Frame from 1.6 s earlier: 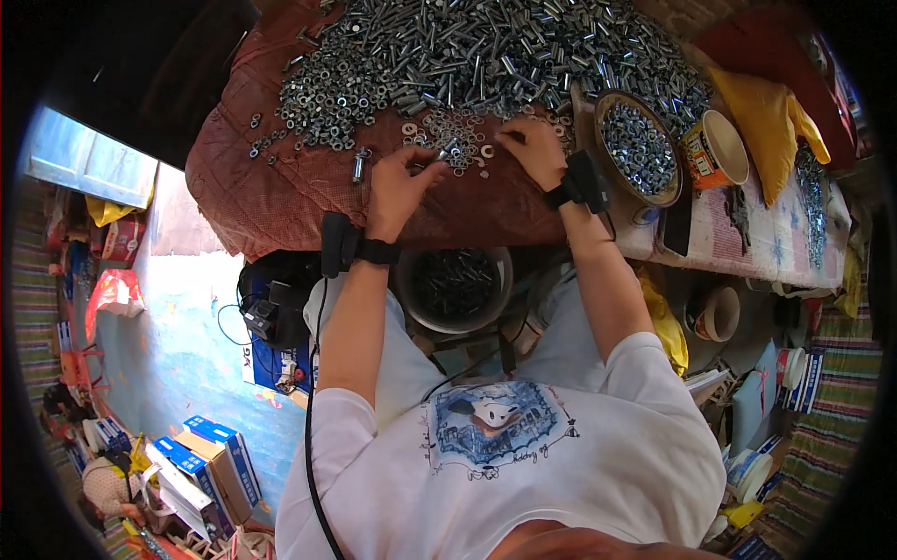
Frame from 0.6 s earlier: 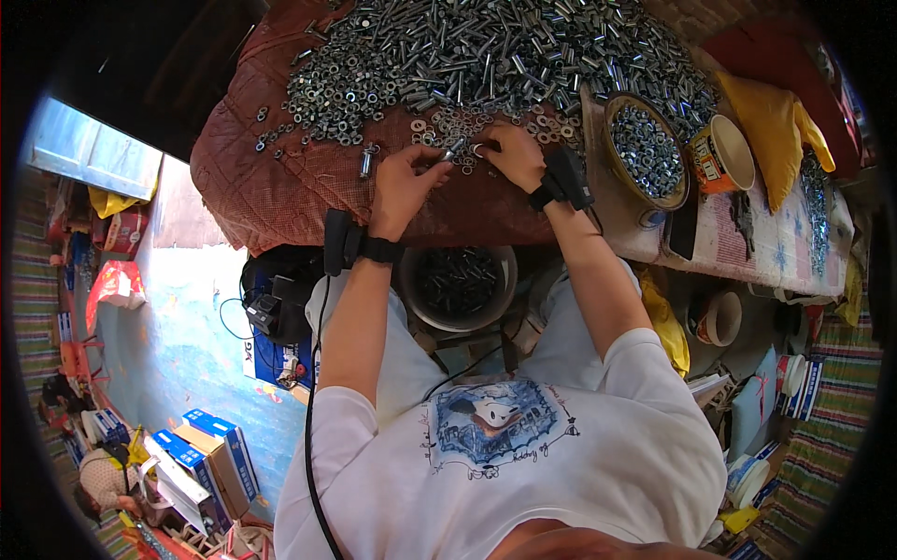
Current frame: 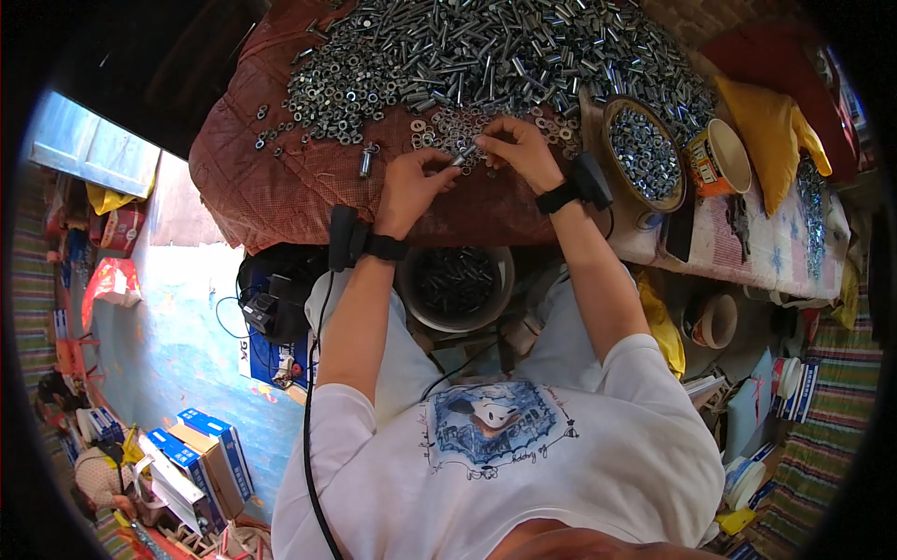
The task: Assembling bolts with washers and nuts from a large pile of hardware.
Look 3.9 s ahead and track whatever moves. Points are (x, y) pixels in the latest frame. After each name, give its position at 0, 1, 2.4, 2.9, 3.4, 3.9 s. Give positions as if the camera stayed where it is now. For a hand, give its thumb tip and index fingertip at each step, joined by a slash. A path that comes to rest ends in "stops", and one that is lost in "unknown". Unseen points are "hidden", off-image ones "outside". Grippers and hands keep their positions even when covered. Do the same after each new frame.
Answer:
steel bolt with sleeve: (461, 157) (466, 155) (393, 128) (398, 141) (492, 176) (496, 174)
steel hex nut: hidden hidden hidden (416, 125) (505, 173) (511, 171)
left hand: (455, 171)/(450, 162) (461, 168)/(458, 161) (396, 143)/(387, 136) (395, 157)/(386, 150) (475, 186)/(479, 168) (480, 183)/(483, 168)
right hand: (479, 142)/(483, 142) (481, 149)/(484, 141) (408, 120)/(406, 109) (423, 127)/(419, 112) (514, 181)/(511, 162) (515, 180)/(514, 160)

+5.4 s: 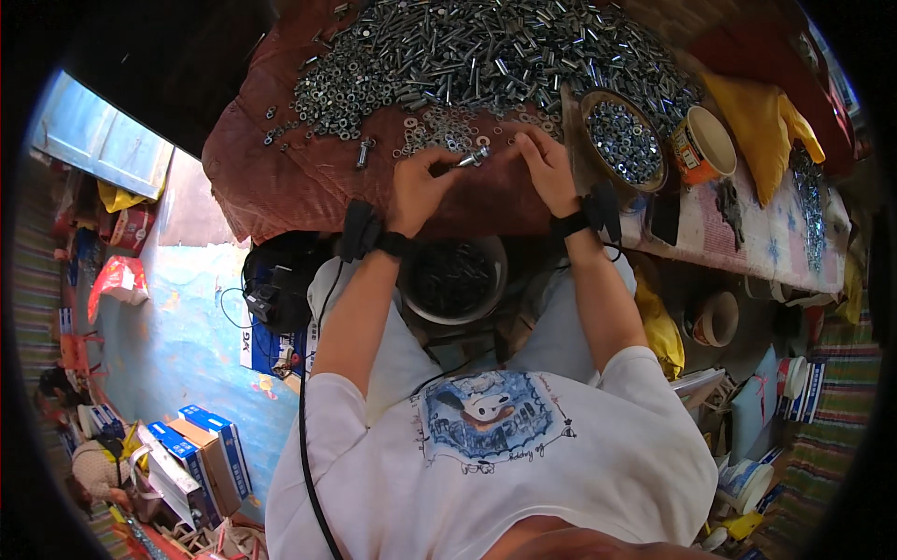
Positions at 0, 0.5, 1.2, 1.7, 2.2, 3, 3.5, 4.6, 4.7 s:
steel bolt with sleeve: (468, 161) (458, 159) (457, 164) (461, 171) (463, 181) (471, 185) (467, 186) hidden hidden
steel hex nut: (478, 158) (469, 154) (467, 160) (472, 168) (477, 173) (485, 181) (481, 183) hidden hidden
left hand: (460, 173)/(460, 159) (450, 171)/(447, 158) (449, 176)/(446, 164) (448, 182)/(447, 168) (458, 188)/(455, 175) (459, 193)/(460, 178) (456, 194)/(455, 181) (434, 160)/(431, 159) (434, 160)/(431, 159)
right hand: (515, 142)/(505, 129) (510, 141)/(500, 119) (499, 158)/(496, 129) (483, 175)/(481, 162) (480, 181)/(485, 169) (482, 186)/(488, 179) (480, 190)/(486, 181) (519, 111)/(517, 92) (519, 110)/(516, 88)

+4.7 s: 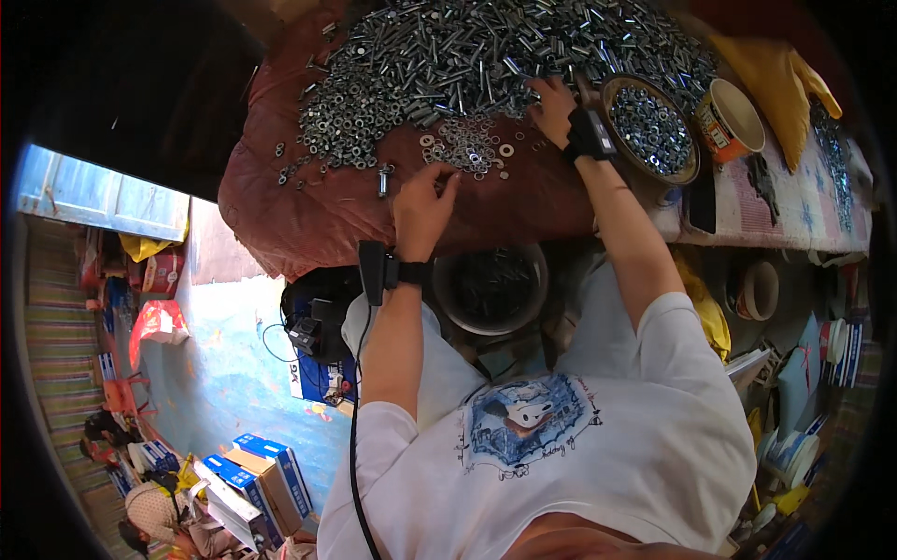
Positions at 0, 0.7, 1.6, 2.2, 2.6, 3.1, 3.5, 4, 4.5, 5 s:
steel bolt: hidden (444, 173) (491, 163) (492, 162) (490, 172) (505, 196) (489, 178) (475, 170) (481, 178) (468, 173)
metal sleeve tube: hidden (520, 115) (525, 144) (522, 149) (516, 161) (507, 180) (489, 180) (475, 173) (481, 181) (467, 176)
flat metal washer: (506, 150) (506, 150) (506, 150) (506, 150) (506, 150) (506, 150) (506, 150) (501, 146) (483, 173) hidden
left hand: (456, 179)/(453, 177) (461, 177)/(455, 162) (479, 179)/(477, 168) (476, 178)/(475, 165) (474, 184)/(473, 172) (506, 213)/(503, 191) (490, 198)/(487, 185) (477, 190)/(477, 182) (481, 199)/(477, 187) (468, 190)/(465, 182)
right hand: (534, 107)/(527, 85) (524, 114)/(521, 106) (537, 145)/(527, 131) (523, 155)/(522, 136) (523, 166)/(517, 148) (498, 199)/(500, 181) (510, 152)/(505, 135) (509, 153)/(506, 137) (491, 182)/(485, 163) (492, 168)/(486, 154)

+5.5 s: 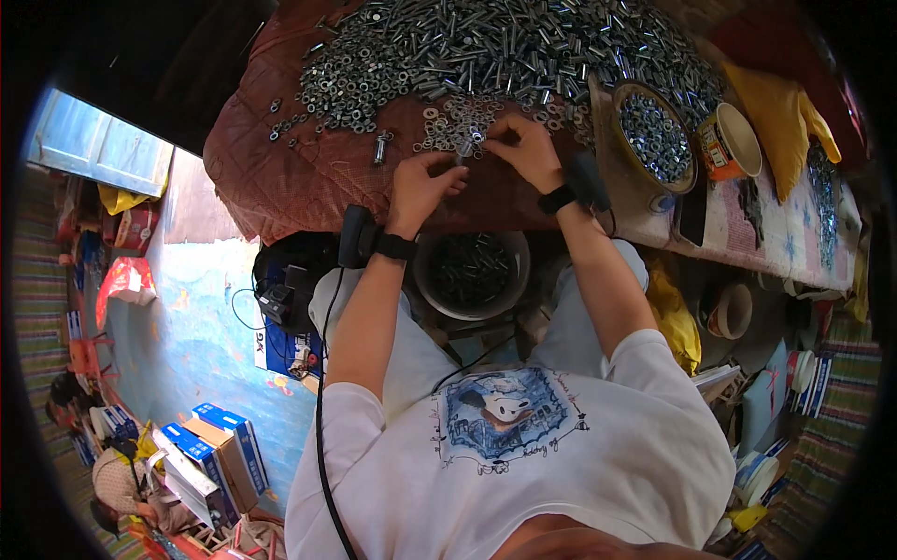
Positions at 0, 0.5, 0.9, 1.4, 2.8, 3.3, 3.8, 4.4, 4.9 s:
steel bolt: (464, 151) (466, 157) (416, 141) (416, 144) (496, 158) (494, 157) (485, 154) (481, 148) (470, 142)
metal sleeve tube: (462, 154) (465, 160) hidden hidden (493, 161) (492, 161) hidden hidden hidden
steel hex nut: hidden hidden hidden (429, 107) (504, 151) (501, 149) (488, 146) (485, 139) (474, 135)
left hand: (462, 170)/(459, 159) (462, 173)/(458, 161) (425, 148)/(420, 140) (420, 154)/(415, 146) (489, 176)/(484, 164) (492, 176)/(489, 166) (489, 166)/(486, 160) (484, 162)/(478, 157) (475, 155)/(469, 150)
right hand: (487, 146)/(493, 138) (475, 156)/(472, 139) (409, 104)/(409, 96) (431, 116)/(430, 103) (534, 152)/(526, 132) (515, 162)/(514, 137) (534, 148)/(531, 120) (528, 150)/(523, 116) (530, 149)/(523, 117)

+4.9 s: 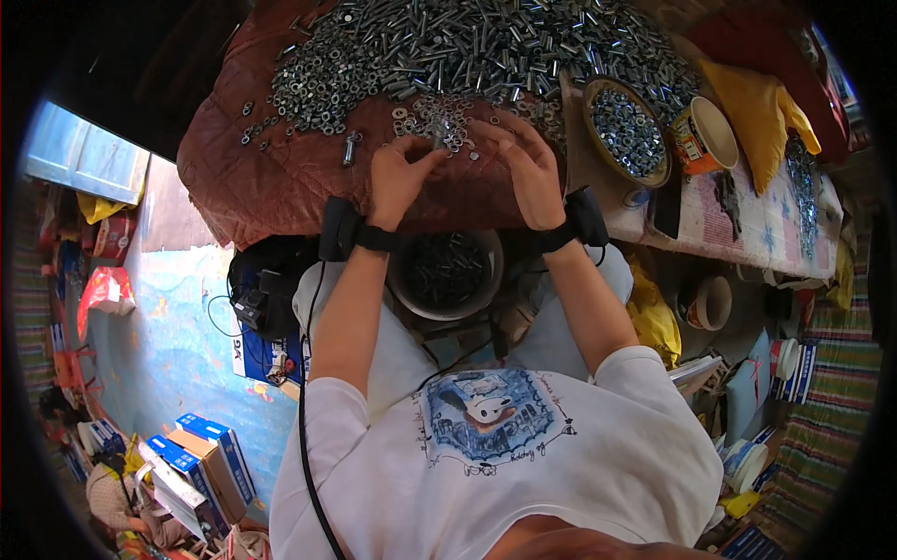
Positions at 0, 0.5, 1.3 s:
steel bolt: (440, 141) (467, 162) (471, 203)
metal sleeve tube: hidden (464, 164) (468, 205)
steel hex nut: (444, 134) (474, 156) (480, 195)
left hand: (446, 154)/(440, 150) (457, 177)/(455, 168) (446, 132)/(438, 122)
right hand: (500, 146)/(493, 115) (480, 166)/(480, 141) (485, 178)/(493, 188)

